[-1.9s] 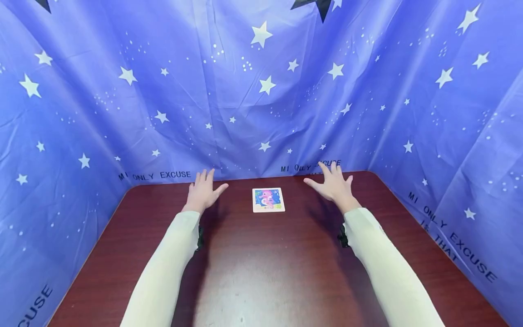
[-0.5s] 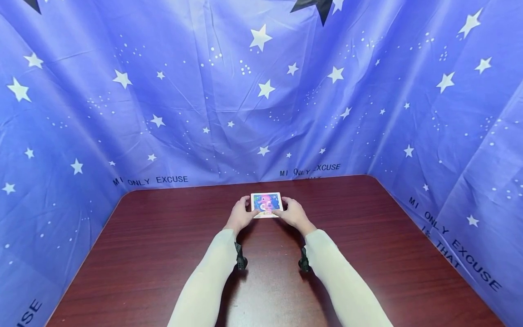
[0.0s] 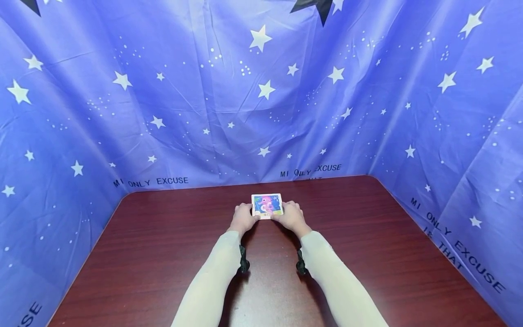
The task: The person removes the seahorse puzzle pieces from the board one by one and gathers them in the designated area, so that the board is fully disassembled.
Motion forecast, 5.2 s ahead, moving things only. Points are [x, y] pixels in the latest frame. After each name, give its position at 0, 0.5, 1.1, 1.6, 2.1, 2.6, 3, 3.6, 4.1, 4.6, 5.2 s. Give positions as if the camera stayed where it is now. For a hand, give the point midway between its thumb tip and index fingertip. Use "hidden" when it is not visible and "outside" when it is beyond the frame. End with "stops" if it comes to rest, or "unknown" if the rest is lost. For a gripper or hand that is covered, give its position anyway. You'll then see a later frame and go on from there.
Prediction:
square seahorse puzzle board: [267, 206] [267, 207] [267, 211] [267, 218] [268, 224] stops
blue corner puzzle piece: [275, 199] [274, 199] [274, 204] [275, 210] [276, 216] stops
pink seahorse head puzzle piece: [266, 200] [266, 200] [266, 205] [266, 211] [267, 217] stops
left hand: [260, 212] [260, 218] [259, 226] [260, 232] [260, 240] [260, 242] [260, 243] [268, 236] [274, 237] stops
right hand: [280, 211] [280, 214] [280, 219] [280, 226] [283, 233] [283, 234] [283, 236] [284, 235] [284, 234] [284, 230] [282, 220]

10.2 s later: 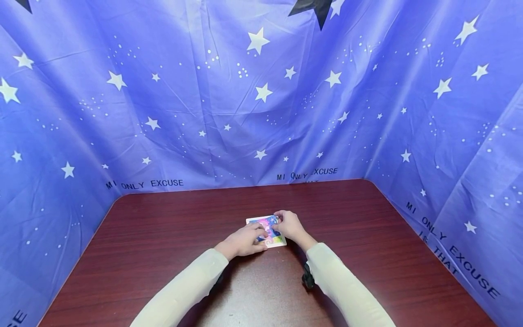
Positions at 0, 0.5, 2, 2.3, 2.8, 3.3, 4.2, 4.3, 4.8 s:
blue corner puzzle piece: [273, 220] [273, 220] [275, 219] [277, 218] [281, 218] [286, 217] [302, 215] [303, 215] [311, 214]
right hand: [277, 222] [277, 222] [280, 221] [282, 221] [286, 220] [291, 219] [308, 217] [310, 216] [317, 215]

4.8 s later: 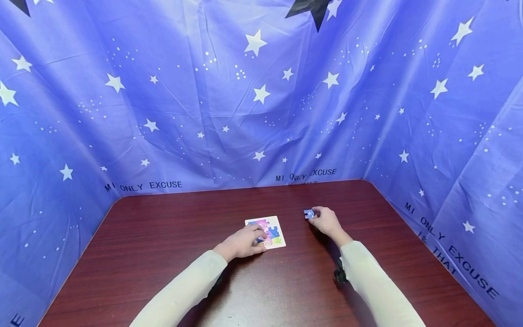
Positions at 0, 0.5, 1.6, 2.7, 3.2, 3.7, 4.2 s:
blue corner puzzle piece: [310, 214] [316, 215] [328, 216] stops
right hand: [316, 216] [323, 216] [335, 217] stops

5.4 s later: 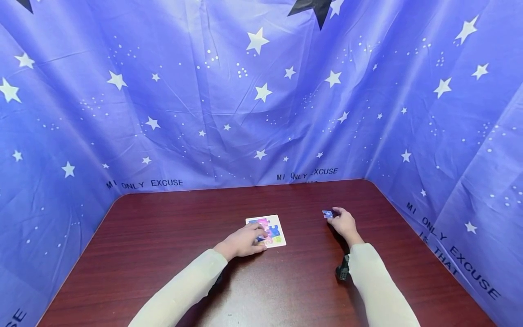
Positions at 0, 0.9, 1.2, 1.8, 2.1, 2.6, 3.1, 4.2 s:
right hand: [336, 215] [334, 214] [330, 213] [315, 213] [304, 215] [288, 219] [282, 221] [274, 223]

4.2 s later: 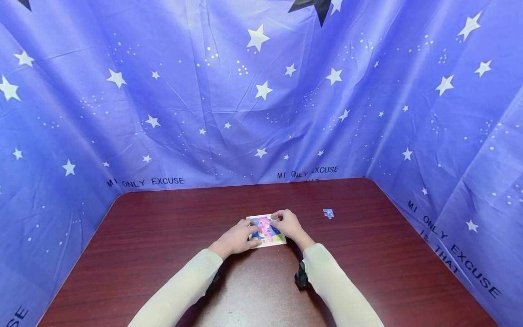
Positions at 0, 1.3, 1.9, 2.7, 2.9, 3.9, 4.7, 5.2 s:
pink seahorse head puzzle piece: [263, 221] [263, 221] [263, 221] [264, 220] [264, 219] [272, 216] [285, 215] [289, 214]
right hand: [275, 222] [274, 223] [273, 223] [272, 222] [272, 222] [280, 219] [293, 218] [298, 217]

